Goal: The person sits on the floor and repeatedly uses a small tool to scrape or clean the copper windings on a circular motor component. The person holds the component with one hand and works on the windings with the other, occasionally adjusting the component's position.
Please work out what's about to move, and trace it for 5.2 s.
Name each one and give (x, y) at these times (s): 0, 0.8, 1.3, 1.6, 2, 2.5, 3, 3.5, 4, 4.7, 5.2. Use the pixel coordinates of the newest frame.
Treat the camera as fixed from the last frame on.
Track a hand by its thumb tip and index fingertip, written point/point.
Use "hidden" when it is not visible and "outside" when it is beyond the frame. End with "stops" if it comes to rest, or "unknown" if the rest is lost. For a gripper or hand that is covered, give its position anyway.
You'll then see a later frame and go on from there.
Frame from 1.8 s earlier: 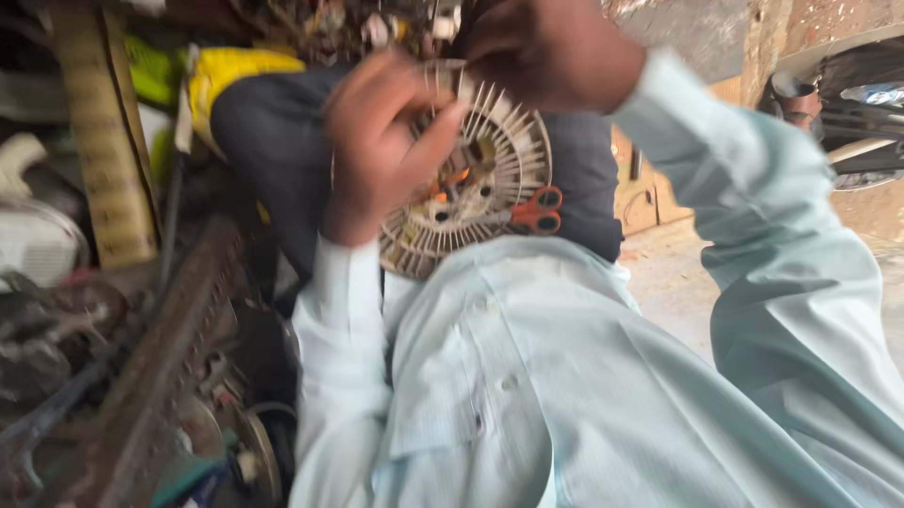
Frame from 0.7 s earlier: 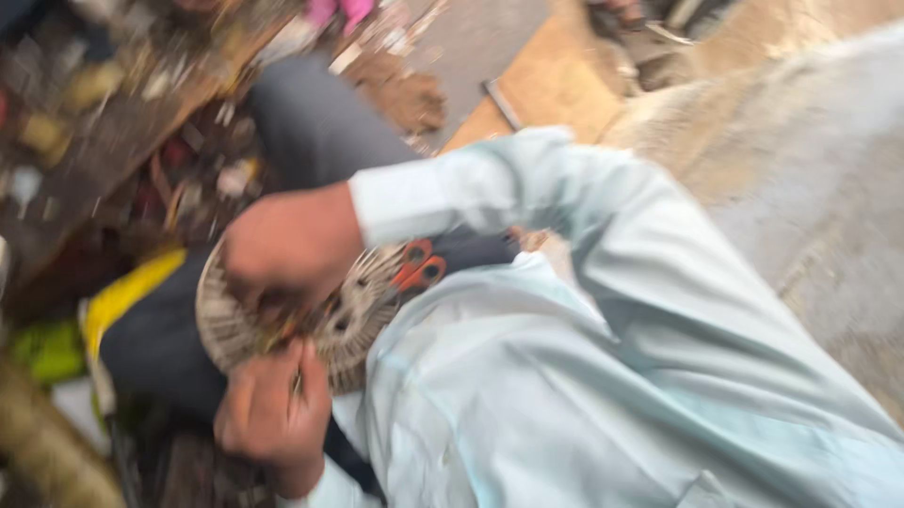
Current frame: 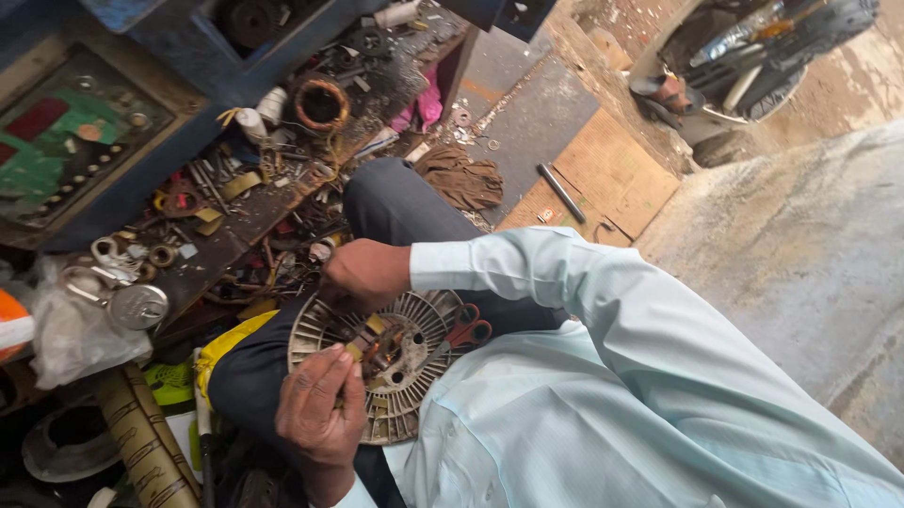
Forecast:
motor armature with copper windings and metal shaft: (370, 343) (360, 326) (326, 373) (329, 366) (328, 360) (329, 373) (350, 352) (348, 351) (336, 365) (347, 342) (347, 348)
left hand: (353, 363)/(347, 356) (352, 344)/(345, 353) (360, 385)/(353, 383) (326, 331)/(308, 331) (328, 400)/(321, 392) (363, 384)/(355, 386) (337, 363)/(329, 366) (335, 336)/(324, 336) (330, 324)/(312, 324) (340, 344)/(333, 340) (333, 328)/(321, 326)
right hand: (342, 310)/(340, 300) (353, 267)/(351, 262) (378, 364)/(367, 363) (347, 308)/(340, 303) (322, 327)/(314, 328) (367, 358)/(358, 358) (393, 378)/(379, 380) (402, 361)/(388, 365) (387, 330)/(382, 331) (403, 369)/(391, 372) (399, 358)/(391, 362)

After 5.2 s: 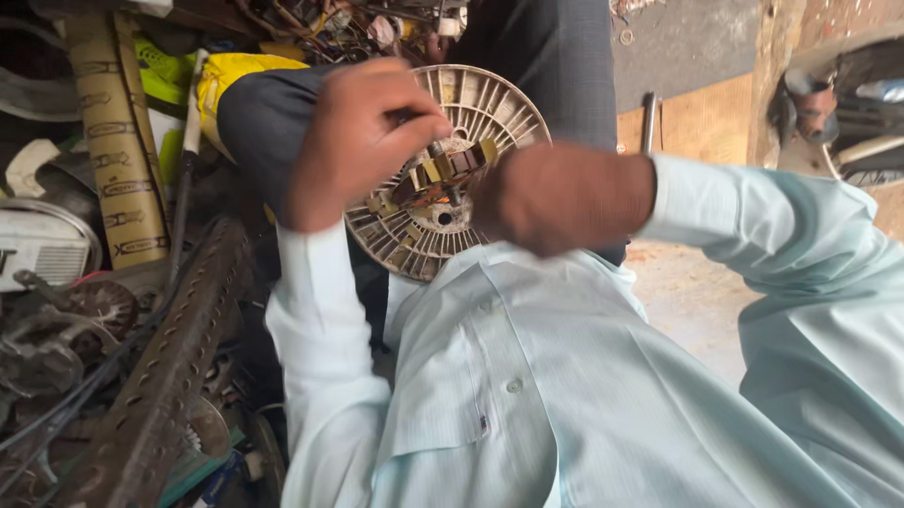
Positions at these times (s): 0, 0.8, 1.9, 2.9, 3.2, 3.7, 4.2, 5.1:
motor armature with copper windings and metal shaft: (452, 167) (451, 175) (435, 173) (451, 181) (454, 184) (453, 182) (428, 182) (501, 215)
left hand: (447, 134)/(434, 123) (453, 195)/(442, 199) (464, 208)/(456, 197) (446, 157)/(433, 145) (440, 187)/(422, 186) (443, 218)/(430, 210) (464, 221)/(459, 210) (517, 336)/(495, 261)
right hand: (505, 210)/(493, 209) (466, 162)/(459, 154) (475, 176)/(476, 161) (508, 232)/(506, 226) (451, 113)/(442, 107) (435, 119)/(432, 111) (475, 155)/(474, 152) (455, 145)/(448, 124)

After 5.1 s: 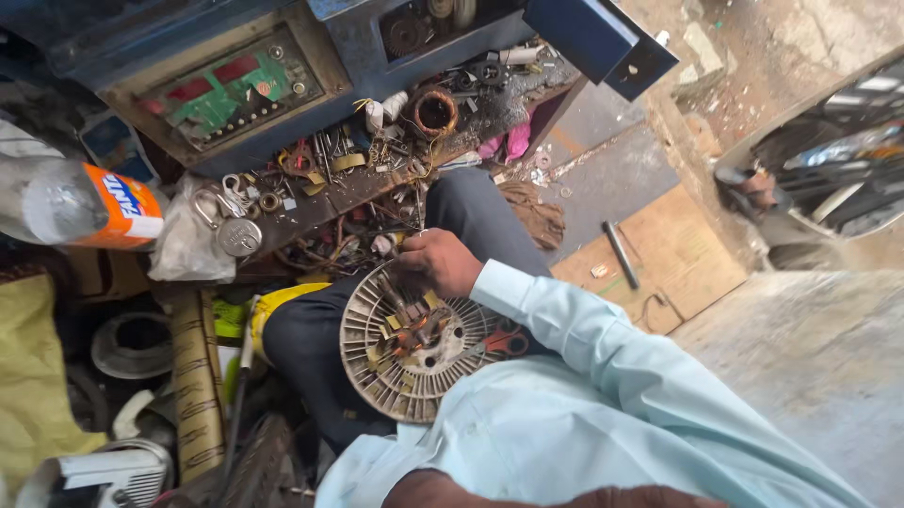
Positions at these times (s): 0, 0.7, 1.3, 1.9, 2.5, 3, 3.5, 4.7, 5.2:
motor armature with copper windings and metal shaft: (418, 326) (429, 313) (435, 305) (414, 321) (413, 313) (408, 310) (385, 317) (389, 318) (391, 312)
left hand: (446, 410)/(419, 358) (450, 326)/(435, 286) (433, 306)/(431, 296) (405, 297)/(402, 293) (406, 296)/(404, 289) (419, 328)/(418, 332) (395, 287)/(380, 270) (377, 304)/(361, 305) (377, 316)/(364, 319)
right hand: (407, 277)/(399, 264) (399, 284)/(394, 269) (403, 274)/(397, 260) (436, 305)/(436, 300) (449, 325)/(451, 313) (427, 294)/(417, 289) (418, 261)/(413, 259) (396, 264)/(391, 262) (391, 269)/(388, 264)

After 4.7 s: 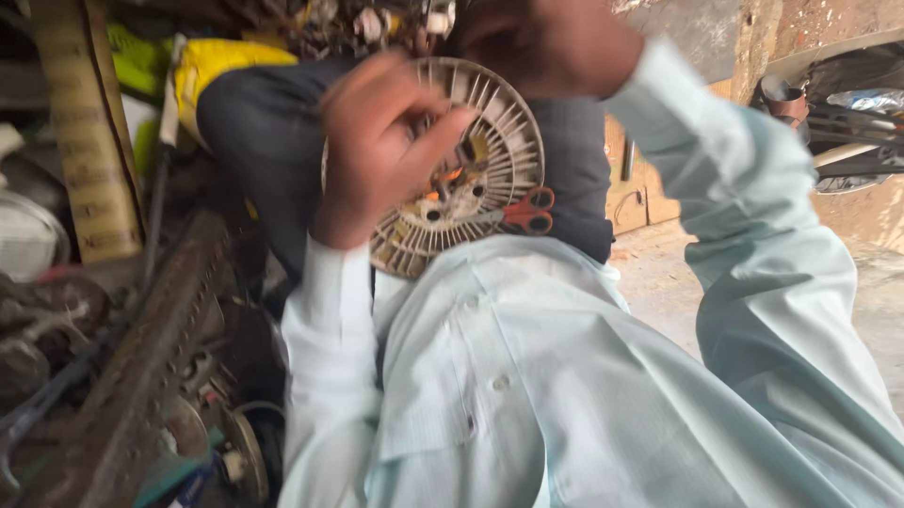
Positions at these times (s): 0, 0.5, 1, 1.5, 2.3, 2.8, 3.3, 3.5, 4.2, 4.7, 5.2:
motor armature with copper windings and metal shaft: (455, 164) (465, 154) (460, 150) (472, 146) (459, 153) (468, 141) (451, 159) (450, 156) (447, 156) (447, 170) (454, 151)
left hand: (446, 137)/(422, 134) (447, 153)/(428, 153) (447, 184)/(437, 185) (464, 177)/(457, 177) (444, 131)/(426, 131) (446, 167)/(424, 179) (450, 193)/(452, 184) (450, 126)/(430, 120) (458, 113)/(445, 103) (472, 116)/(453, 97) (463, 105)/(438, 98)
right hand: (477, 87)/(470, 80) (465, 93)/(464, 84) (445, 112)/(432, 107) (470, 73)/(463, 68) (477, 84)/(472, 76) (464, 94)/(449, 87) (464, 126)/(463, 118) (487, 83)/(471, 76) (524, 177)/(492, 174) (509, 132)/(503, 123) (500, 86)/(491, 81)

